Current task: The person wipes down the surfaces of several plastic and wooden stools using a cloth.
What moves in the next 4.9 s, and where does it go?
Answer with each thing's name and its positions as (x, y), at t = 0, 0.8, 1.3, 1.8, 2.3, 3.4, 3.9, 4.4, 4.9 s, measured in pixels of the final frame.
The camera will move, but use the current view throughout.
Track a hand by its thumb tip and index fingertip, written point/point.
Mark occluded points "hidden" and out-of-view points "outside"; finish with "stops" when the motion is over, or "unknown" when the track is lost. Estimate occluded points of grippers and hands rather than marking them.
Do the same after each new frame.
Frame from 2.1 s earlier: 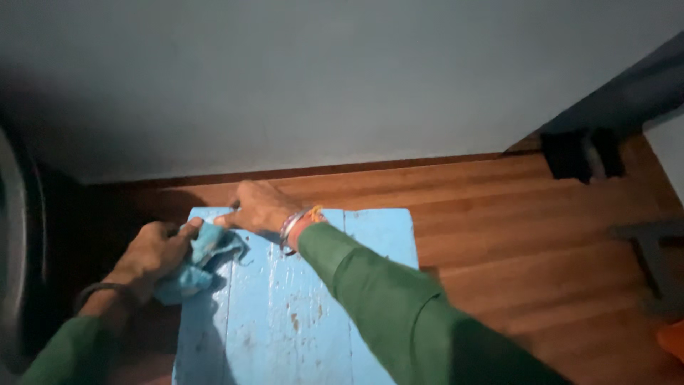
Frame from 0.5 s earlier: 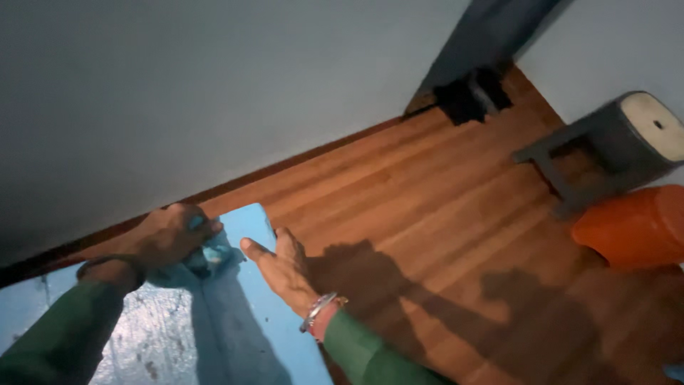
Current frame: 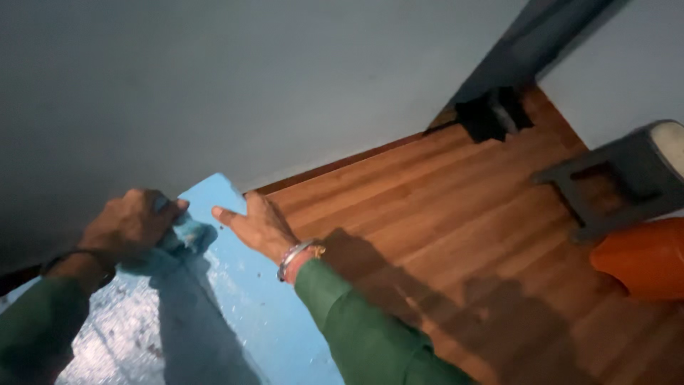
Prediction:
light blue cloth: (180, 242) (60, 283) (65, 269) (15, 190) (103, 167) (54, 178) (40, 163) (1, 176) outside
tall blue wooden stool: (198, 310) (193, 257) (165, 244) (110, 224) (138, 233) (11, 168) outside (66, 151) (31, 129)
left hand: (184, 203)/(174, 210) (42, 232)/(5, 257) (56, 217)/(37, 255) outside (104, 161)/(102, 137) (69, 128)/(60, 147) (49, 116)/(39, 110) outside outside
right hand: (216, 211)/(240, 211) (51, 223)/(46, 202) (44, 206)/(49, 178) (14, 133)/(59, 128) (131, 176)/(127, 150) (63, 142)/(124, 146) (56, 123)/(100, 111) outside/(25, 103) outside

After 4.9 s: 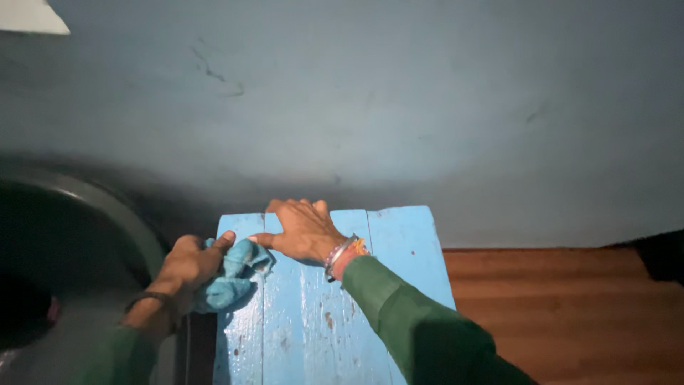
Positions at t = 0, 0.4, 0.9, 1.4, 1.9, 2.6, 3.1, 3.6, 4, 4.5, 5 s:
light blue cloth: (232, 274) (242, 257) (323, 268) (343, 284) (338, 281) (313, 277) (296, 209) (288, 233) (272, 267) (306, 311) (367, 250)
tall blue wooden stool: (331, 315) (333, 322) (368, 340) (363, 312) (324, 300) stops
left hand: (230, 236)/(214, 264) (241, 218)/(227, 243) (316, 243)/(314, 234) (350, 271)/(351, 243) (346, 248)/(331, 238) (247, 245)/(235, 247) (211, 254)/(206, 256) (201, 249)/(192, 250) (234, 247)/(225, 239) (290, 253)/(280, 236) (287, 255)/(278, 235)
right hand: (251, 243)/(271, 220) (262, 228)/(281, 209) (377, 241)/(403, 218) (388, 249)/(409, 258) (383, 250)/(412, 229) (292, 304)/(274, 292) (308, 216)/(295, 189) (295, 246)/(284, 229) (277, 311)/(262, 292) (331, 333)/(307, 330) (363, 267)/(360, 254)

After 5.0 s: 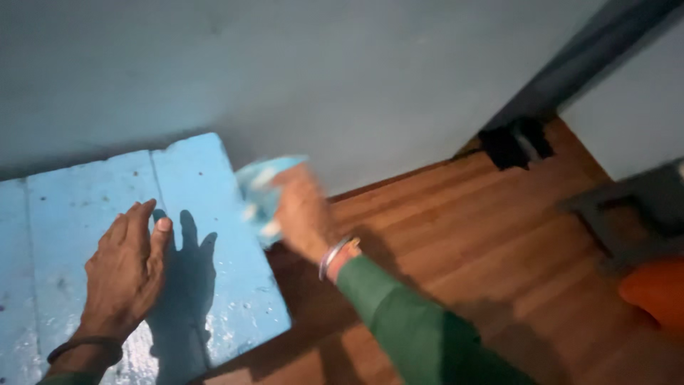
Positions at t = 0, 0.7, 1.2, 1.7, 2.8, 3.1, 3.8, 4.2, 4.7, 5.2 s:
light blue cloth: (263, 195) (184, 183) (196, 205) (181, 248) outside hidden hidden hidden hidden hidden
left hand: (162, 223)/(148, 205) (85, 239)/(68, 221) (57, 231)/(44, 226) (58, 244)/(46, 228) outside unknown
right hand: (262, 213)/(256, 201) (202, 187)/(193, 166) (223, 194)/(205, 186) (210, 288)/(200, 259) outside unknown

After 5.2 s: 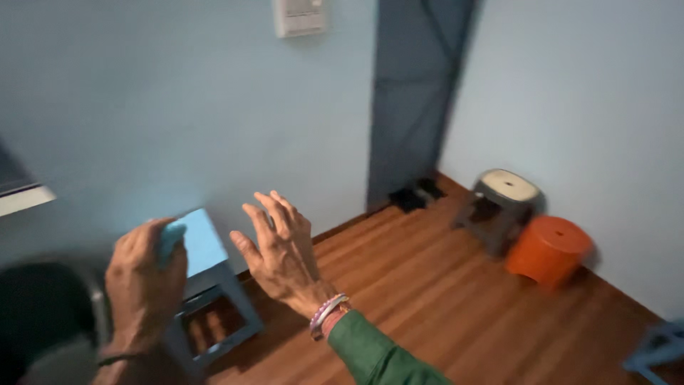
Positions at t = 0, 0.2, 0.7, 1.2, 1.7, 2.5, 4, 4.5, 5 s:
light blue cloth: (169, 241) (256, 223) (536, 230) outside outside outside outside outside (672, 361)
left hand: (181, 238)/(175, 222) (267, 227)/(261, 211) (549, 237)/(542, 202) outside outside outside outside outside outside/(664, 342)
right hand: (234, 236)/(248, 206) (319, 231)/(331, 203) (583, 267)/(602, 239) outside outside outside outside outside outside

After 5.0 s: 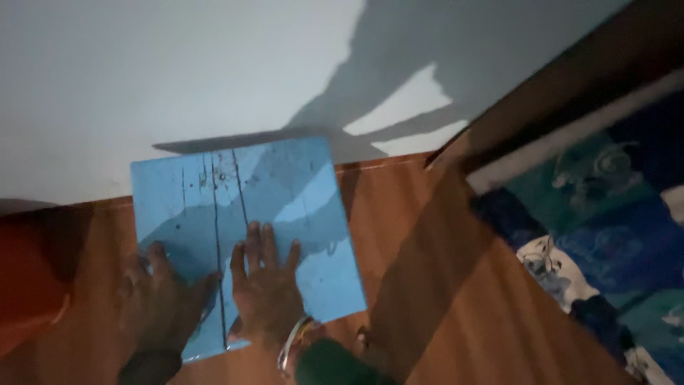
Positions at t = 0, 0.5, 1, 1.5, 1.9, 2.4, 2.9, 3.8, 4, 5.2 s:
light blue cloth: (184, 273) (179, 273) (178, 297) (178, 318) (193, 332) (199, 321) (202, 338) outside outside outside
short blue wooden stool: (244, 241) (244, 241) (244, 241) (244, 241) (218, 239) (222, 235) (218, 254) (205, 321) (204, 333) outside
left hand: (217, 279)/(157, 246) (219, 273)/(143, 250) (212, 279)/(187, 248) (174, 291)/(141, 287) (172, 298)/(154, 313) (173, 293)/(175, 292) (175, 311)/(176, 308) (152, 382)/(159, 374) outside outside
right hand: (229, 340)/(241, 244) (231, 335)/(238, 242) (213, 316)/(220, 229) (222, 290)/(234, 293) (221, 288)/(221, 298) (236, 284)/(236, 281) (236, 302)/(232, 297) (225, 368)/(218, 361) (227, 381)/(222, 373) outside

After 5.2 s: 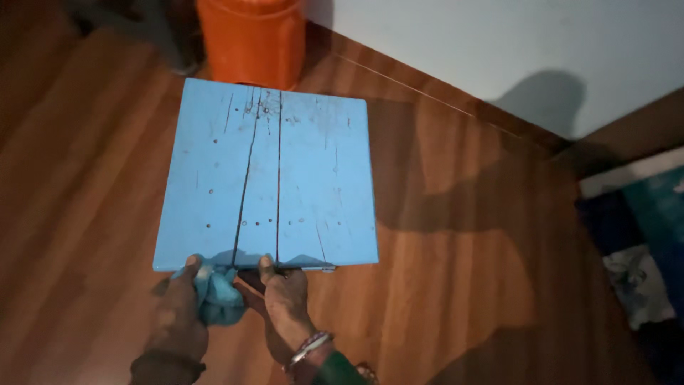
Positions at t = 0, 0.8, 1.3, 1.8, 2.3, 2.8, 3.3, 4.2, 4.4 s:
light blue cloth: (217, 294) outside outside outside outside outside outside hidden hidden
short blue wooden stool: (270, 176) outside outside outside outside hidden hidden hidden hidden
left hand: (195, 257)/(204, 258) outside outside outside outside outside outside unknown
right hand: (263, 254)/(259, 253) outside outside outside outside outside unknown

